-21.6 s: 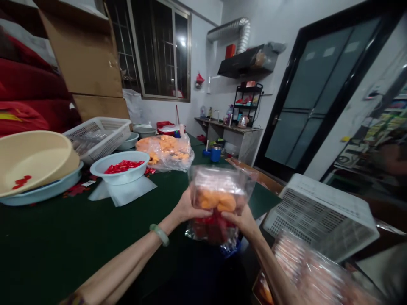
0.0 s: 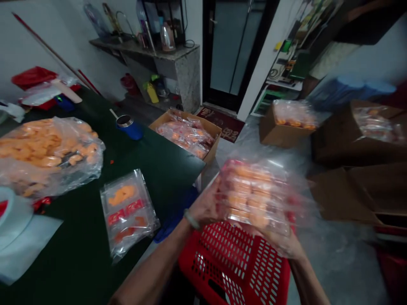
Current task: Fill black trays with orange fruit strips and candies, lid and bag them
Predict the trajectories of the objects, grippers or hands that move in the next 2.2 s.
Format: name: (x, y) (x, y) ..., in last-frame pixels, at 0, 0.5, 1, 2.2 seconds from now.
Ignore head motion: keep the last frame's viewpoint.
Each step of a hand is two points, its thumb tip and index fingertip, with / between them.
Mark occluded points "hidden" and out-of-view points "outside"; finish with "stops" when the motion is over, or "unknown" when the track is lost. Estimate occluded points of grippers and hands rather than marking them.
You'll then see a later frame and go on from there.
stack of bagged snack trays: (258, 199) (244, 177) (240, 184) (240, 184)
bagged tray of orange fruit and red candies: (128, 212) (128, 212) (119, 208) (103, 216)

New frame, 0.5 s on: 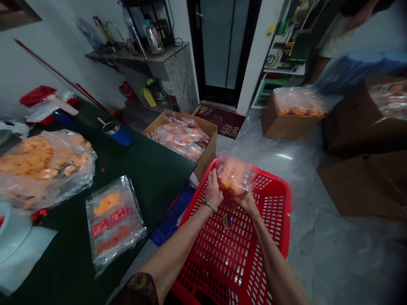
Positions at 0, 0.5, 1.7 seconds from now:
stack of bagged snack trays: (235, 178) (231, 186) (231, 186)
bagged tray of orange fruit and red candies: (114, 222) (99, 219) (78, 230)
left hand: (219, 192)/(214, 168) (116, 202)/(97, 189) (56, 260)/(68, 265)

